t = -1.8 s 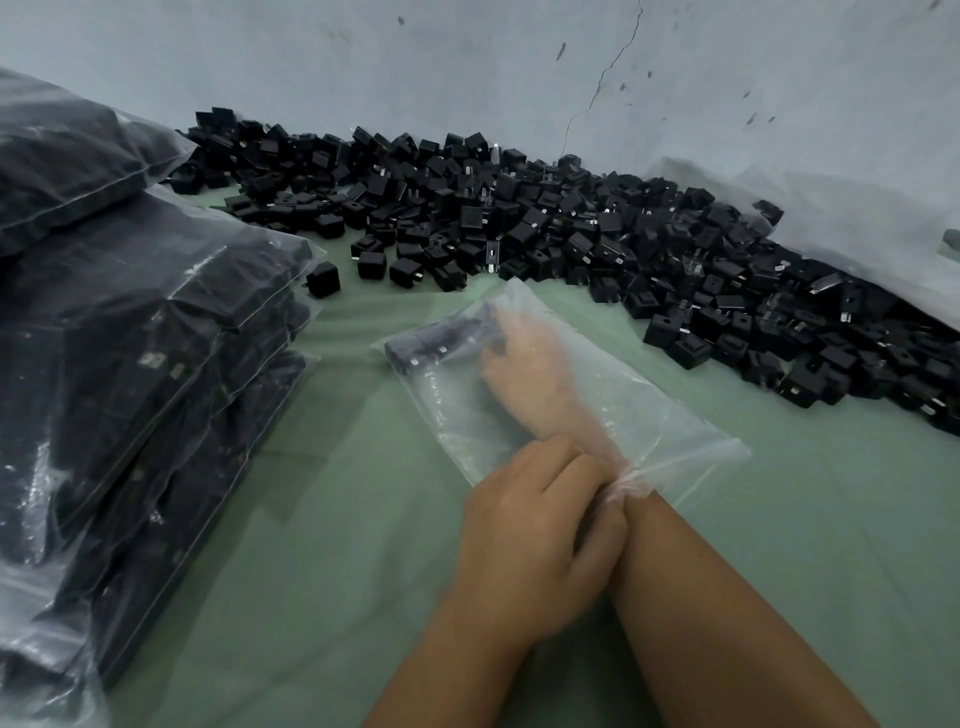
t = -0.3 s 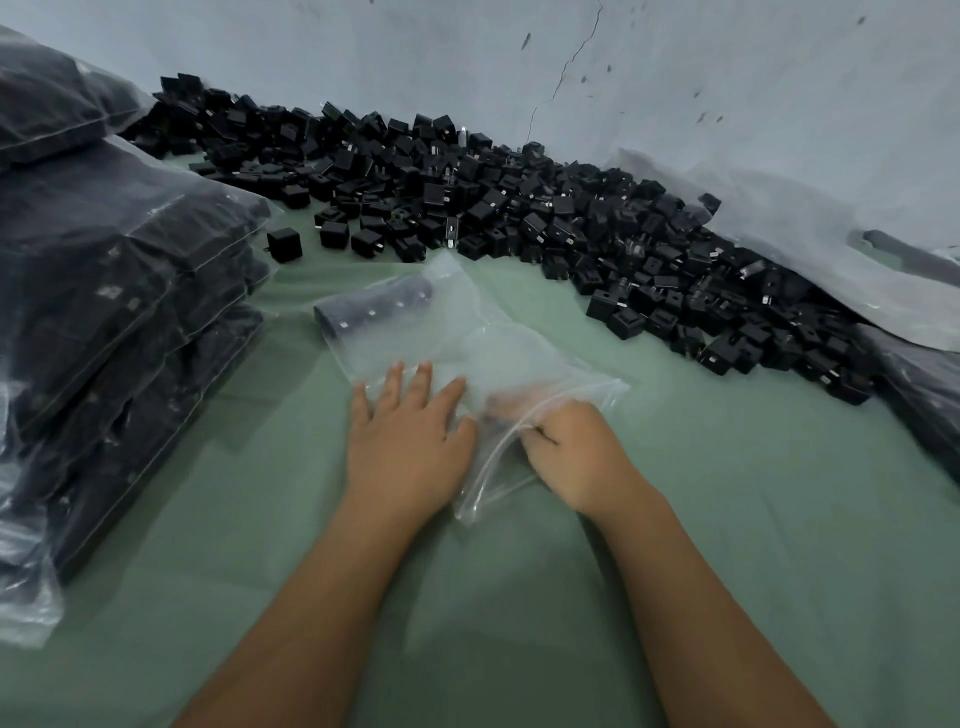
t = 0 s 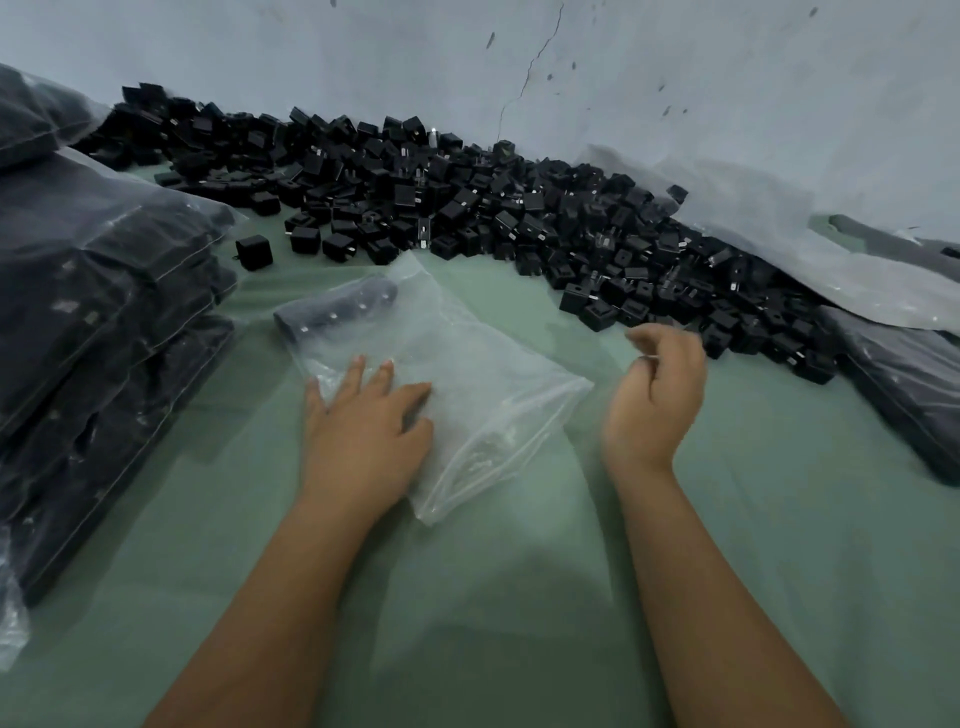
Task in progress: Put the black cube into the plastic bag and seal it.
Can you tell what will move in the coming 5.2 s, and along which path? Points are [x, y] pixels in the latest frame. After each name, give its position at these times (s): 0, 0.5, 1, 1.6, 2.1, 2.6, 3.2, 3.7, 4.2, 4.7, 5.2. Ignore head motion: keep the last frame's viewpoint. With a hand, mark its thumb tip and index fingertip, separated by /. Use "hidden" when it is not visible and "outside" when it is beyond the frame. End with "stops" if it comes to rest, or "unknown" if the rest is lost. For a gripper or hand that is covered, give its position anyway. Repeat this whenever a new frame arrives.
clear plastic zip bag: [435, 375] [435, 372] [434, 369] [429, 359] [425, 343] [424, 348] [431, 343] [427, 335] [432, 341] [425, 376] [450, 388]
black cube plug adapter: hidden hidden [616, 353] [611, 343] [467, 394] [470, 399] [439, 343] [446, 309] [453, 279] stops
left hand: [417, 408]/[428, 374] [483, 426]/[490, 389] [480, 421]/[492, 388] [502, 447]/[502, 419] [427, 366]/[450, 369] [447, 376]/[458, 356] [463, 386]/[486, 352] [483, 395]/[504, 359] [466, 391]/[465, 341] [442, 409]/[453, 394] [387, 348]/[385, 308]
right hand: [643, 369]/[626, 333] [731, 305]/[760, 301] [644, 316]/[655, 284] [609, 358]/[613, 328] [480, 417]/[466, 380] [500, 435]/[474, 418] [459, 407]/[449, 409] [546, 344]/[492, 295] [479, 344]/[459, 342] [481, 433]/[482, 452] [624, 354]/[621, 305]

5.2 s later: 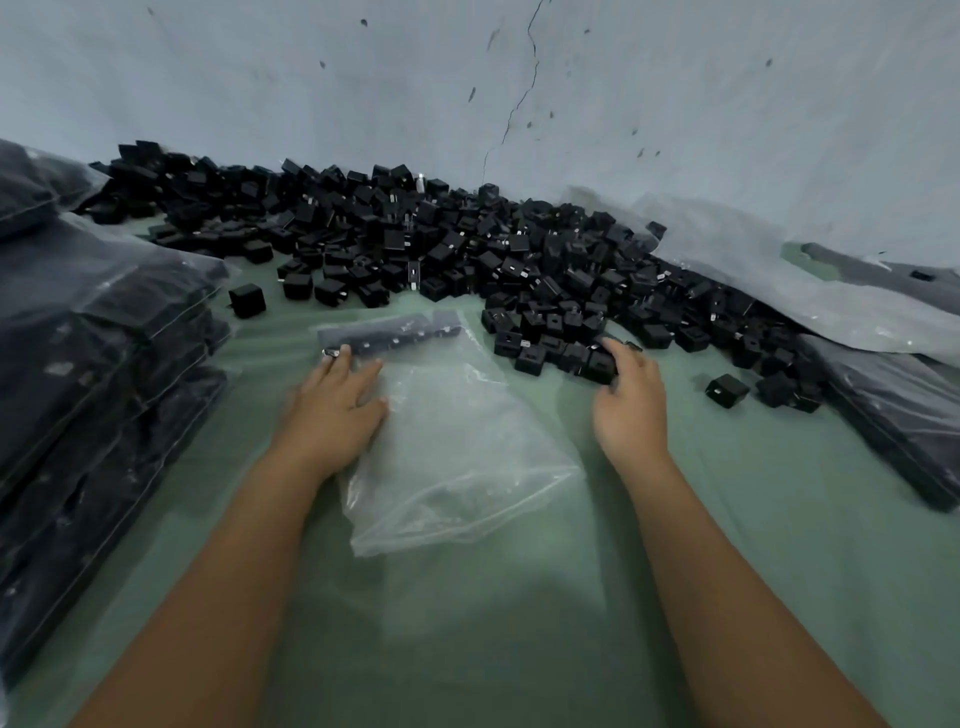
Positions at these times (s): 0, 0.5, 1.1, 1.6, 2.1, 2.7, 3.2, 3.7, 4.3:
clear plastic zip bag: [442, 428] [421, 413] [413, 399] [414, 404] [409, 396] [413, 398] [417, 402] [406, 392] [413, 407]
black cube plug adapter: [600, 366] [597, 380] [439, 461] [429, 481] [421, 495] [428, 470] [378, 406] [334, 349] [334, 349]
left hand: [379, 392]/[376, 352] [436, 446]/[441, 432] [424, 452]/[445, 473] [410, 448]/[438, 450] [388, 428]/[418, 433] [399, 452]/[405, 440] [407, 441]/[406, 450] [366, 429]/[372, 426] [374, 434]/[355, 465]
right hand: [613, 388]/[606, 340] [576, 381]/[600, 361] [431, 494]/[450, 451] [431, 507]/[444, 474] [421, 524]/[436, 494] [407, 475]/[396, 480] unknown

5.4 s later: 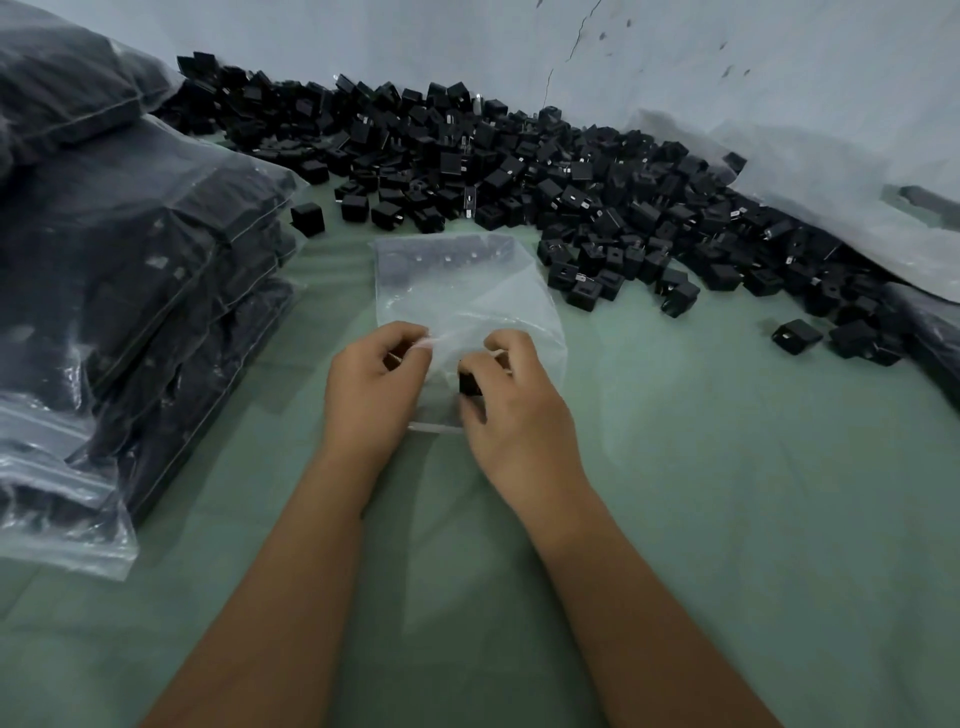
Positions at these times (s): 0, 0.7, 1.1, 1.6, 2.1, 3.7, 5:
black cube plug adapter: [471, 381] [457, 371] [444, 314] [431, 290] [419, 267] stops
black cube plug adapter: [583, 294] [583, 294] [583, 294] [583, 294] [583, 294] [441, 376] hidden
left hand: [425, 343]/[443, 342] [427, 343]/[444, 336] [445, 361]/[458, 359] [441, 355]/[453, 357] [439, 352]/[423, 374] [416, 337]/[429, 352] [449, 352]/[455, 359]
right hand: [464, 391]/[467, 376] [465, 423]/[454, 397] [442, 386]/[449, 395] unknown

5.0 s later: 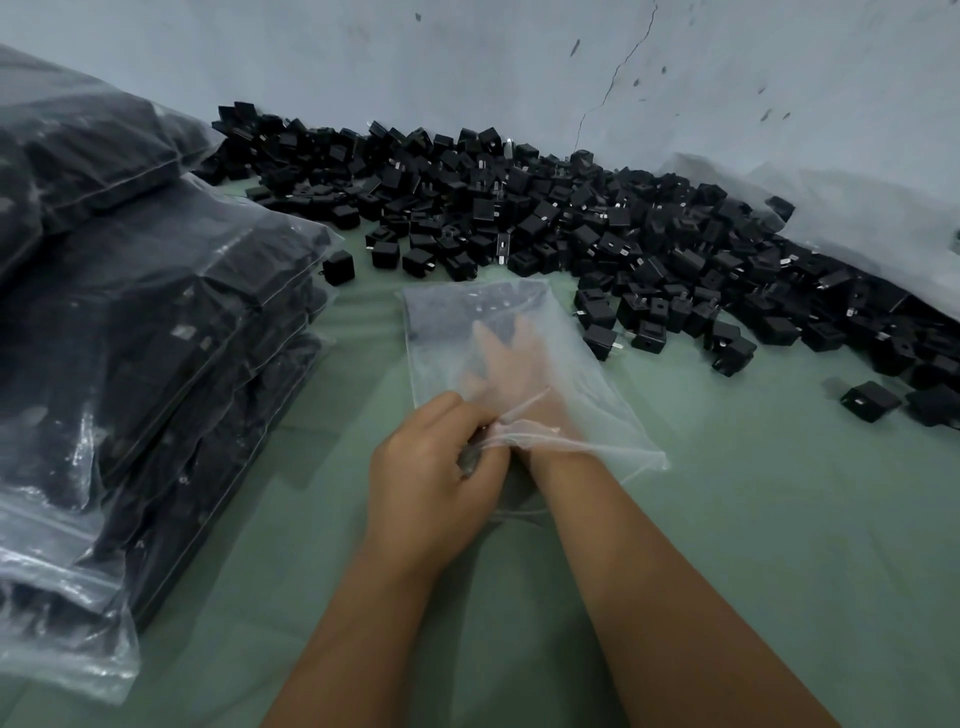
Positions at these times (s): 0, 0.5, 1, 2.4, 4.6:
clear plastic zip bag: [513, 378] [512, 385] [516, 404] [523, 395] [501, 399]
black cube plug adapter: [600, 341] [600, 341] hidden [493, 503] [532, 336]
left hand: [491, 429]/[495, 434] [490, 430]/[495, 429] [487, 429]/[470, 457] [496, 432]/[506, 432] [521, 471]/[555, 470]

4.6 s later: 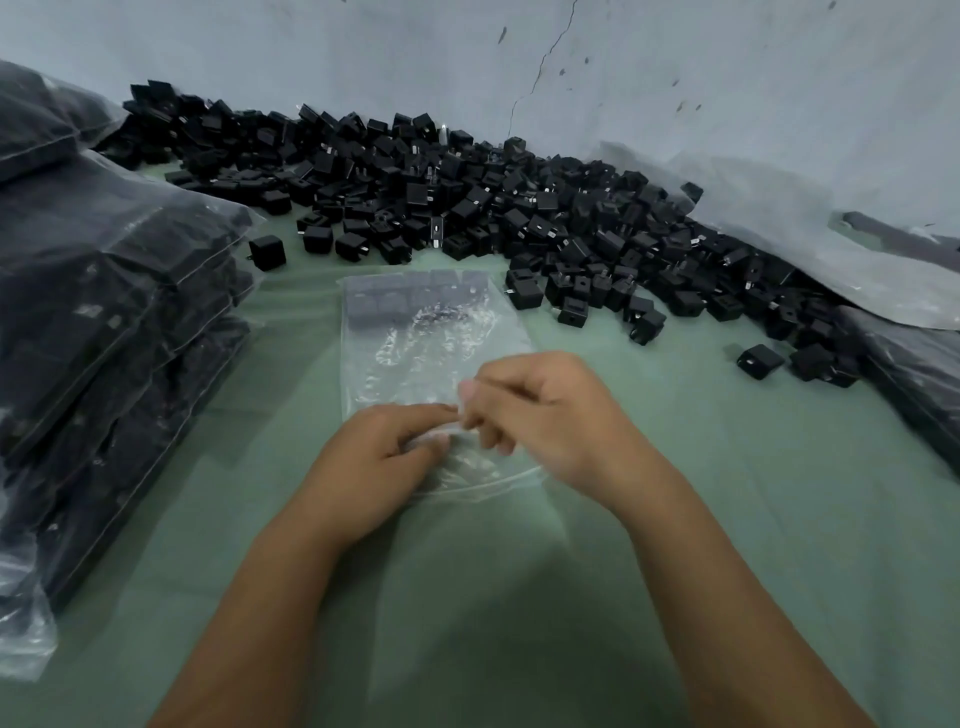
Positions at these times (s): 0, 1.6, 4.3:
left hand: [448, 434]/[480, 431] [422, 391]/[454, 385] [452, 432]/[477, 407]
right hand: [461, 388]/[471, 424] [458, 446]/[470, 409] [431, 471]/[448, 485]

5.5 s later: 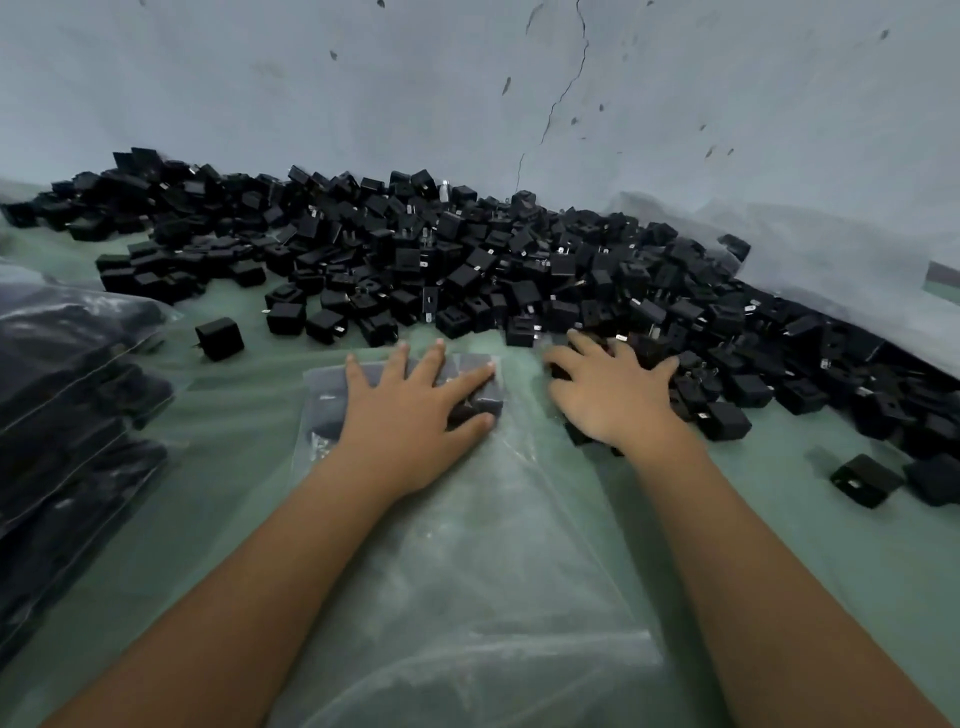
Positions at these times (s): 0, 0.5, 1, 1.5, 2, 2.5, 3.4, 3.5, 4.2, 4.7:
clear plastic zip bag: [458, 540] [467, 507] [426, 509] [423, 528] [423, 526] [434, 512] [427, 530] [430, 531] [413, 525] [420, 524]
black cube plug adapter: hidden [677, 431] [450, 713] [374, 715] [338, 717] [302, 516] [312, 480] stops
black cube plug adapter: hidden hidden [744, 557] [744, 557] [744, 557] [744, 557] [719, 548] [716, 547] outside [388, 617]
bunch of black cube adapters: [645, 387] [733, 451] [750, 487] stops
left hand: [491, 412]/[488, 353] [497, 454]/[517, 434] [415, 627]/[448, 621] [359, 606]/[370, 584] [300, 644]/[280, 650] [290, 654]/[278, 667] [292, 645]/[276, 655] [293, 645]/[277, 656] [332, 626]/[285, 655] [331, 591]/[263, 664]
right hand: [555, 371]/[537, 351] [632, 426]/[635, 382] [426, 664]/[440, 560] [406, 672]/[407, 630] [410, 713]/[375, 643] [334, 561]/[335, 559] [654, 593]/[641, 538] [708, 570]/[739, 486] outside/[376, 654] [386, 646]/[419, 637]

